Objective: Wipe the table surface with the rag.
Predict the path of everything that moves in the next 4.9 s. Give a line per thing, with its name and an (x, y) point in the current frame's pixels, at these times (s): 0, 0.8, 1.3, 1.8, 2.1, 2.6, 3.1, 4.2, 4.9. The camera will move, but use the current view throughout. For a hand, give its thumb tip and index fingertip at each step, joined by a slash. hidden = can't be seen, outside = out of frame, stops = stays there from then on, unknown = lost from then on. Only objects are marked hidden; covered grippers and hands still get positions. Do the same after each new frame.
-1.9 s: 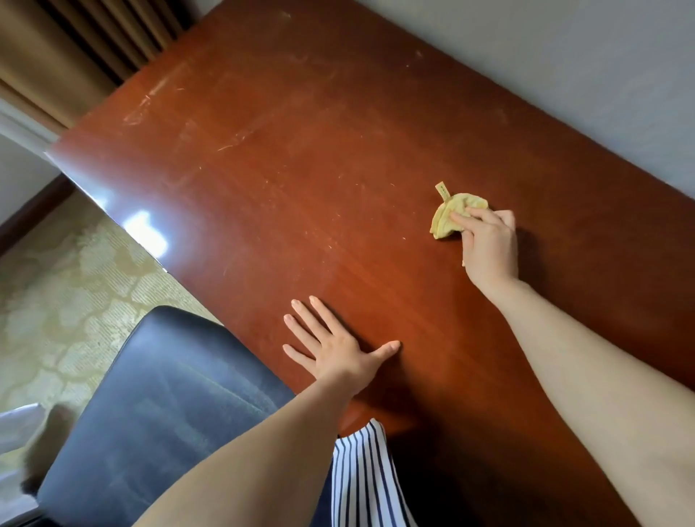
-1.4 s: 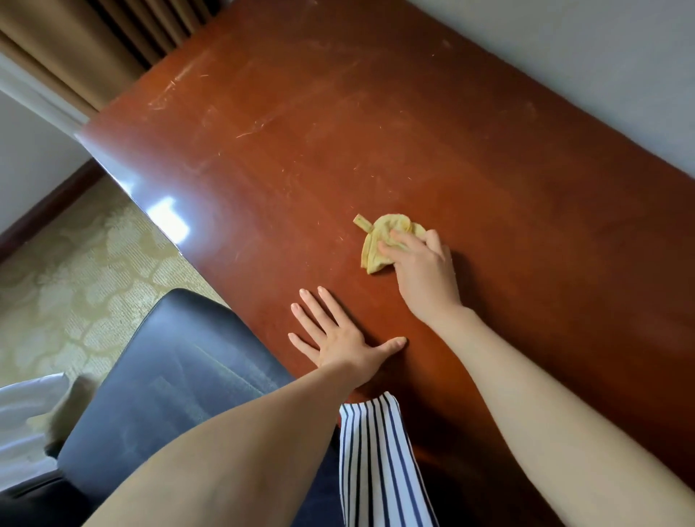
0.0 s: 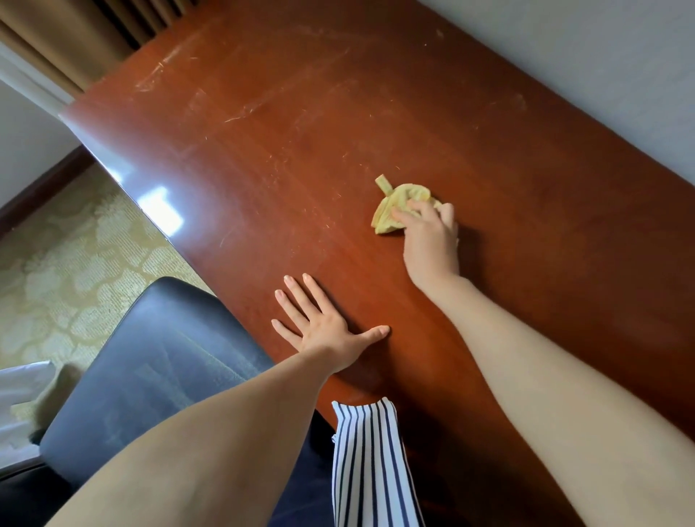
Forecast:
yellow rag: (402, 206) (492, 294) (560, 187) (520, 134) (491, 202) (583, 177) (502, 83) (590, 134) (452, 138)
left hand: (396, 323)/(299, 271) (375, 313)/(353, 271) (446, 206)/(430, 172) (439, 202)/(426, 168) (440, 201)/(428, 168) (444, 205)/(432, 170) (442, 202)/(430, 164) (444, 206)/(433, 167) (441, 201)/(429, 166)
right hand: (412, 219)/(396, 202) (514, 321)/(489, 298) (567, 215)/(561, 190) (527, 153)/(518, 132) (498, 223)/(483, 201) (596, 199)/(584, 175) (511, 93)/(497, 80) (602, 153)/(591, 135) (465, 153)/(445, 136)

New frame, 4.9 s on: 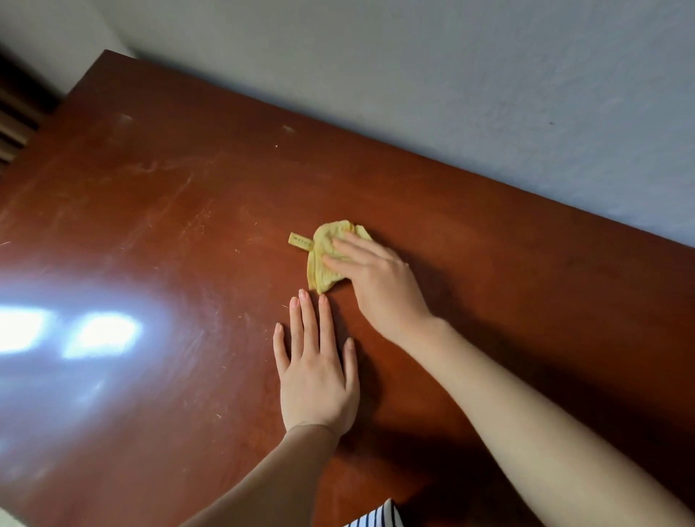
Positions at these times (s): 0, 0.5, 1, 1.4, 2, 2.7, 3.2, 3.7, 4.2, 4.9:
yellow rag: (335, 252) (506, 286) (475, 183) (388, 278) (534, 270) (461, 236) (400, 442) (376, 524) (331, 331) outside
left hand: (345, 336)/(319, 295) (348, 339)/(321, 297) (348, 339)/(321, 297) (347, 335)/(321, 294) (350, 339)/(323, 294) (355, 338)/(319, 291) (357, 420)/(322, 342) outside/(250, 465) (266, 460)/(256, 390) outside/(283, 495)
right hand: (356, 265)/(327, 251) (531, 318)/(507, 289) (476, 207)/(473, 189) (392, 302)/(379, 282) (540, 293)/(539, 273) (466, 265)/(457, 241) (414, 465)/(395, 453) outside (345, 353)/(337, 326) outside

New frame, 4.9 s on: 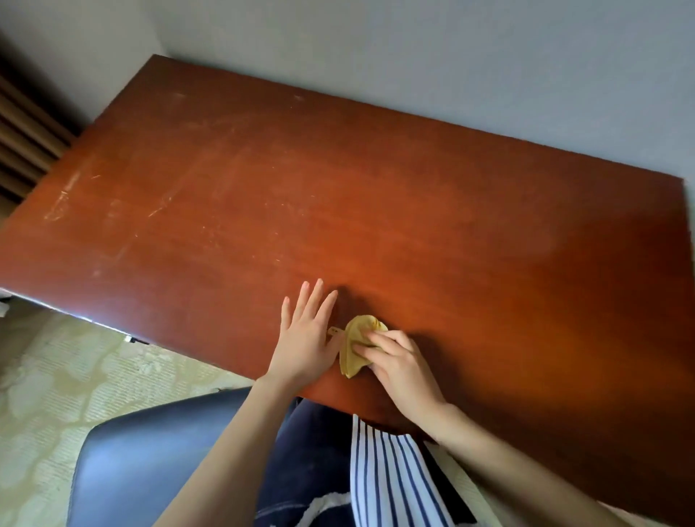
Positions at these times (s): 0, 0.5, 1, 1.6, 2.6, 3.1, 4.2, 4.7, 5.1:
yellow rag: (361, 342) (459, 389) (511, 367) (396, 315) (304, 225) (315, 179) (189, 299) (282, 247) (334, 244)
left hand: (342, 325)/(335, 284) (361, 358)/(352, 315) (370, 337)/(361, 326) (263, 260)/(282, 250) (253, 227)/(267, 204) (221, 220)/(233, 197) (164, 268)/(201, 248) (168, 290)/(201, 265) (165, 296)/(201, 269)
right hand: (370, 369)/(357, 350) (462, 416)/(456, 391) (506, 383)/(512, 365) (383, 328)/(393, 315) (312, 241)/(303, 227) (317, 191)/(316, 179) (185, 323)/(186, 301) (293, 274)/(279, 248) (325, 269)/(336, 232)

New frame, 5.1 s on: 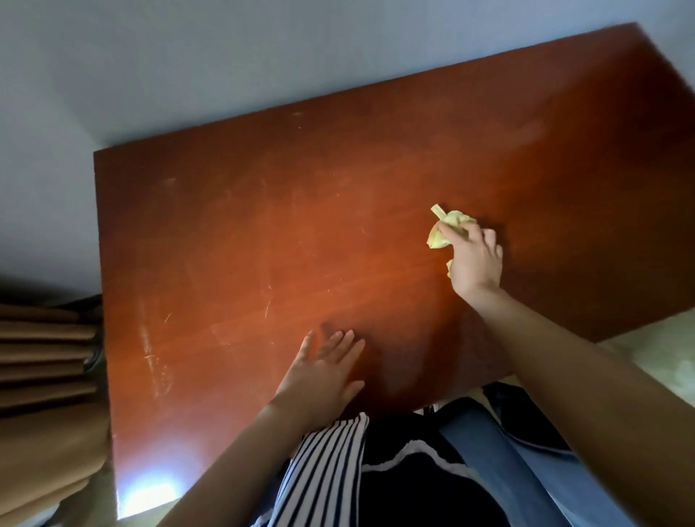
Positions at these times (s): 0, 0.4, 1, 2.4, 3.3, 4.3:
yellow rag: (450, 229) (408, 318) (447, 368) (276, 414) (118, 428) (333, 385)
left hand: (363, 375)/(362, 330) (333, 406)/(355, 360) (323, 408)/(351, 371) (183, 461)/(131, 449) outside/(92, 508) (245, 440)/(147, 440)
right hand: (456, 256)/(443, 218) (393, 338)/(393, 311) (456, 395)/(440, 359) (291, 406)/(271, 432) (131, 437)/(106, 432) (355, 371)/(335, 413)

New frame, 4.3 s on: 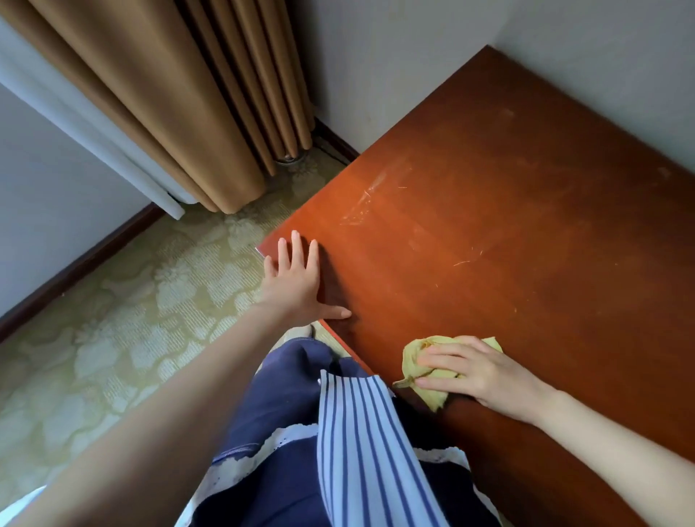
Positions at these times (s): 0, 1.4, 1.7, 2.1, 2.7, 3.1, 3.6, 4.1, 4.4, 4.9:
yellow rag: (434, 366) (376, 280) (416, 330) (505, 280) (421, 263) (432, 313) (614, 311) (554, 277) (496, 307) (537, 365)
left hand: (351, 313)/(311, 237) (338, 273)/(317, 231) (384, 293)/(372, 229) (389, 284)/(395, 233) (370, 261)/(399, 231) (403, 279)/(433, 231) (444, 322)/(502, 262) (447, 319)/(500, 267) (449, 316)/(499, 266) (463, 307)/(518, 265)
right hand: (457, 381)/(417, 382) (373, 306)/(356, 286) (436, 360)/(406, 334) (507, 302)/(497, 273) (407, 275)/(409, 251) (429, 336)/(421, 313) (603, 338)/(609, 307) (544, 294)/(548, 273) (487, 325)/(487, 302) (535, 399)/(524, 366)

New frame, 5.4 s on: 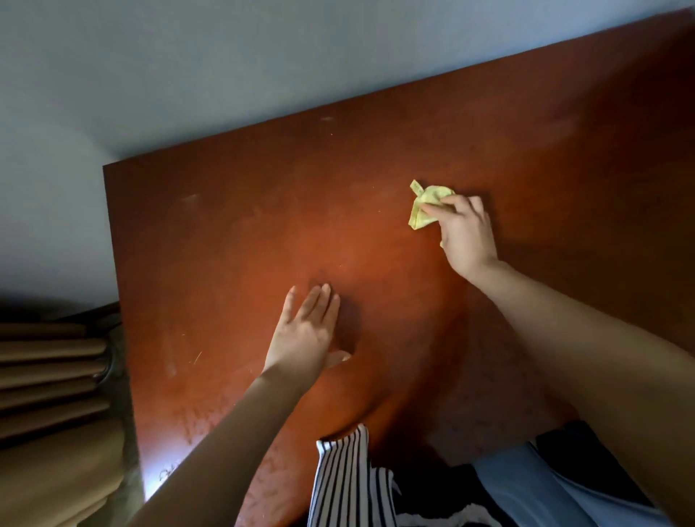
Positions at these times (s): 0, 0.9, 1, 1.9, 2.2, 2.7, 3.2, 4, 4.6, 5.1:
yellow rag: (431, 205) (364, 301) (374, 319) (374, 163) (327, 186) (368, 297) (419, 284) (336, 110) (329, 187) (352, 286)
left hand: (353, 343)/(336, 281) (345, 347)/(334, 279) (347, 350)/(335, 280) (358, 347)/(337, 279) (355, 346)/(333, 279) (352, 343)/(332, 282) (356, 300)/(336, 236) (365, 276)/(339, 213) (361, 243)/(343, 215) (311, 311)/(269, 246)
right hand: (448, 222)/(425, 200) (372, 327)/(355, 309) (384, 344)/(366, 329) (385, 170)/(372, 162) (335, 198)/(322, 188) (375, 318)/(363, 306) (434, 302)/(417, 289) (344, 115)/(333, 109) (341, 201)/(324, 191) (370, 295)/(348, 294)

